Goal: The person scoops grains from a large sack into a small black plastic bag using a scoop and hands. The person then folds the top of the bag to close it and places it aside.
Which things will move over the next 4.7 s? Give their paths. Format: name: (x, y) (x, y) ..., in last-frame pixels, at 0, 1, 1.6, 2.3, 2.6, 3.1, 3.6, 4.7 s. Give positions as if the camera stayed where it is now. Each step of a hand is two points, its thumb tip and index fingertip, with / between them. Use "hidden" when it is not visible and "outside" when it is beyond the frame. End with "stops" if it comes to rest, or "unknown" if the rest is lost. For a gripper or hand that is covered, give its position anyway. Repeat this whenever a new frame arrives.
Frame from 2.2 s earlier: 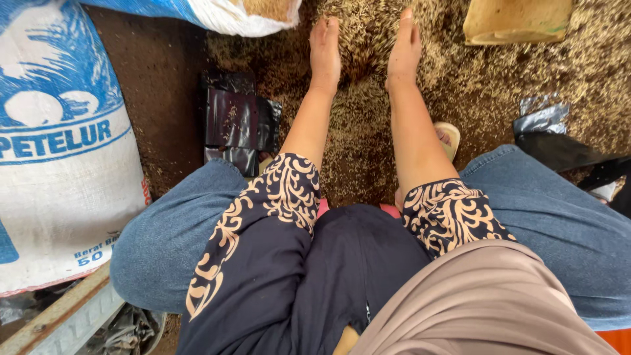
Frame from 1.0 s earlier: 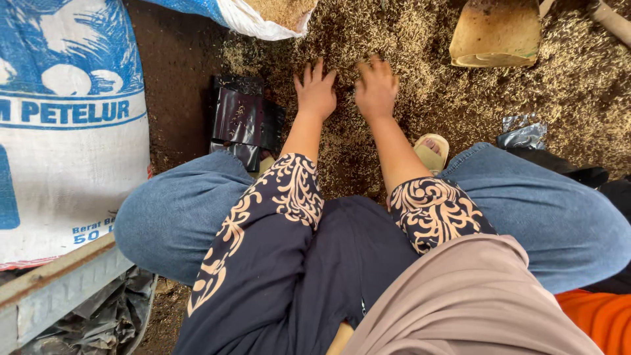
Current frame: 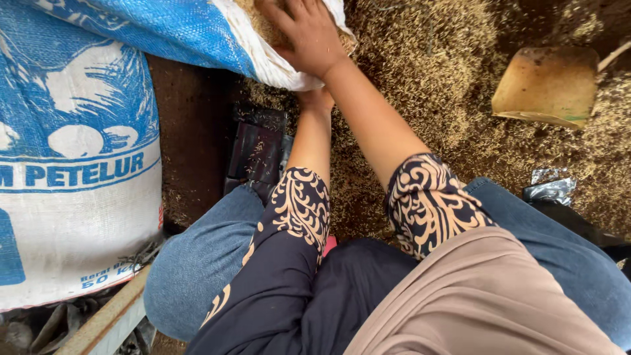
black plastic bag: (256, 148) (256, 148) (256, 148) (256, 148) (256, 148) (256, 148) (256, 148) (334, 123)
left hand: (290, 45)/(312, 28) (340, 54)/(326, 58) (371, 84)/(378, 57) (355, 102)/(332, 88) (346, 94)/(333, 67) (377, 75)/(369, 52) (343, 134)/(342, 110) (326, 108)/(324, 102)
right hand: (276, 45)/(264, 5) (441, 67)/(455, 67) (427, 86)/(423, 72) (418, 105)/(438, 91) (425, 91)/(435, 61) (436, 78)/(451, 66) (383, 129)/(385, 109) (371, 120)/(371, 87)

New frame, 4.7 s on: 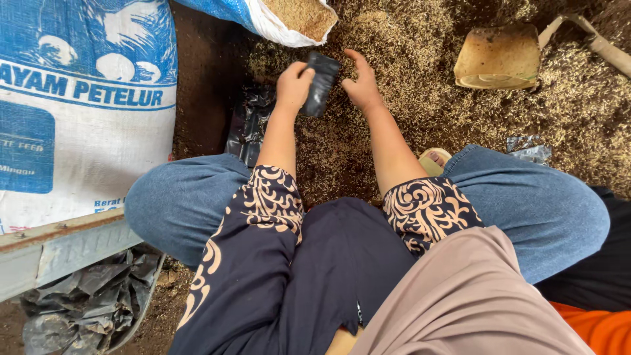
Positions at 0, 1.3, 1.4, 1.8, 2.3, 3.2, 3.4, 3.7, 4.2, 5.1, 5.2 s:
black plastic bag: (319, 84) (361, 82) (360, 82) (362, 82) (360, 66) (398, 66) (386, 60) (370, 48) (344, 43) (359, 53) (359, 52)
flat black plastic bag: (317, 87) (361, 86) (360, 86) (361, 86) (340, 59) (271, 106) (267, 100) stops
left hand: (312, 69)/(311, 67) (358, 59)/(360, 51) (361, 61)/(363, 53) (362, 61)/(365, 52) (330, 58)/(334, 65) (240, 99)/(202, 112) (327, 89)/(300, 57) (350, 66)/(347, 70) (319, 49)/(306, 28) (320, 51)/(326, 47) (337, 55)/(329, 47)
right hand: (348, 78)/(346, 51) (363, 56)/(362, 46) (365, 52)/(364, 46) (369, 52)/(366, 49) (384, 59)/(380, 51) (443, 51)/(442, 48) (436, 40)/(439, 46) (414, 40)/(408, 41) (375, 41)/(371, 38) (406, 72)/(411, 57) (395, 66)/(405, 40)

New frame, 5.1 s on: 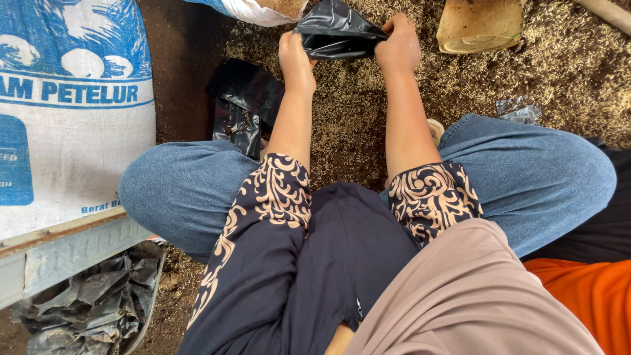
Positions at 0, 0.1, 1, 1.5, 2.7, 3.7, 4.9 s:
black plastic bag: (337, 32) (337, 29) (388, 39) (357, 41) (341, 16) (339, 37) (348, 45)
left hand: (297, 32)/(303, 28) (314, 34)/(305, 28) (377, 70)/(381, 44) (328, 18)/(323, 21) (310, 21)/(315, 17) (312, 20)/(315, 31) (318, 13)/(315, 12)
right hand: (388, 46)/(390, 30) (375, 40)/(381, 11) (393, 17)/(384, 16) (352, 42)/(347, 39) (331, 61)/(338, 40) (313, 37)/(319, 33) (355, 22)/(357, 31)

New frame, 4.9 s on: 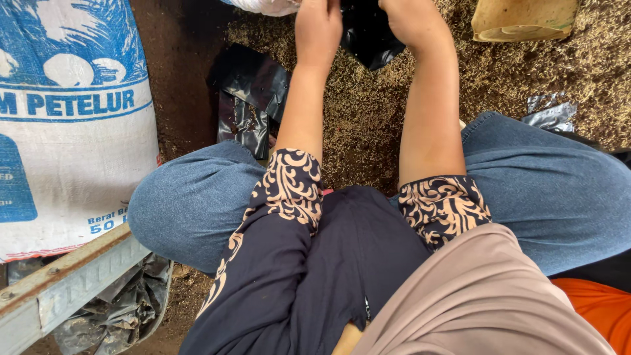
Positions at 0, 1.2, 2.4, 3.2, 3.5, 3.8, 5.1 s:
yellow plastic scoop: (525, 17) (525, 17) (523, 17) (456, 28) (433, 25) (435, 26) outside
black plastic bag: (371, 32) (365, 17) (384, 9) (367, 3) (360, 7) (369, 6) hidden
right hand: (381, 1)/(382, 12) (336, 27)/(353, 4) outside (479, 30)/outside (437, 29)/outside (446, 14)/(464, 4) outside

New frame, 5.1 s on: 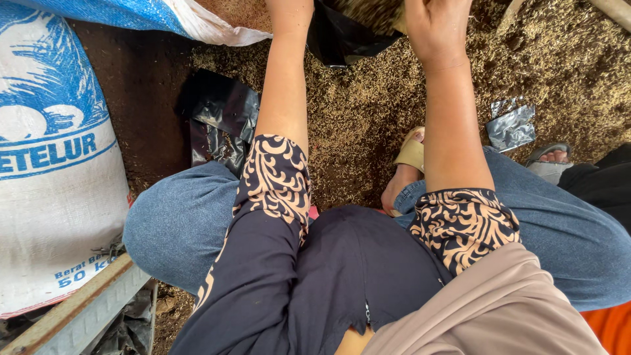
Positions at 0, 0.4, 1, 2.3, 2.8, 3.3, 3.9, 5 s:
yellow plastic scoop: (402, 14) (455, 35) (402, 81) (453, 42) hidden hidden (433, 48) hidden
right hand: outside/(419, 7) (492, 1)/outside (415, 83)/(438, 46) (507, 13)/outside unknown

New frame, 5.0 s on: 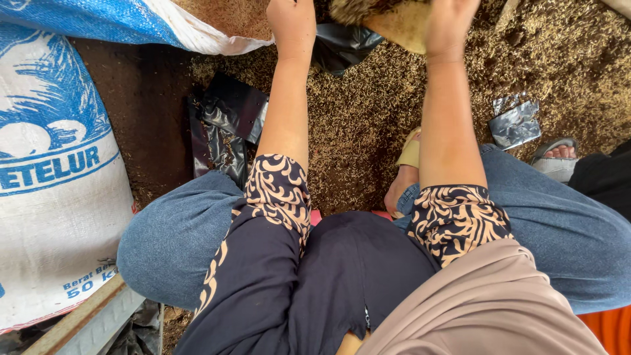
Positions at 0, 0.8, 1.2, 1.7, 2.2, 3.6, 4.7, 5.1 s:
black plastic bag: (345, 39) (343, 37) (344, 30) (331, 36) (323, 26) (354, 39) (359, 40) (346, 30)
left hand: outside/(299, 6) outside/(289, 4) (304, 0)/(297, 10) outside/(290, 4) (299, 16)/(259, 3) (323, 53)/(315, 43) (329, 27)/(326, 26) (303, 18)/(300, 17)

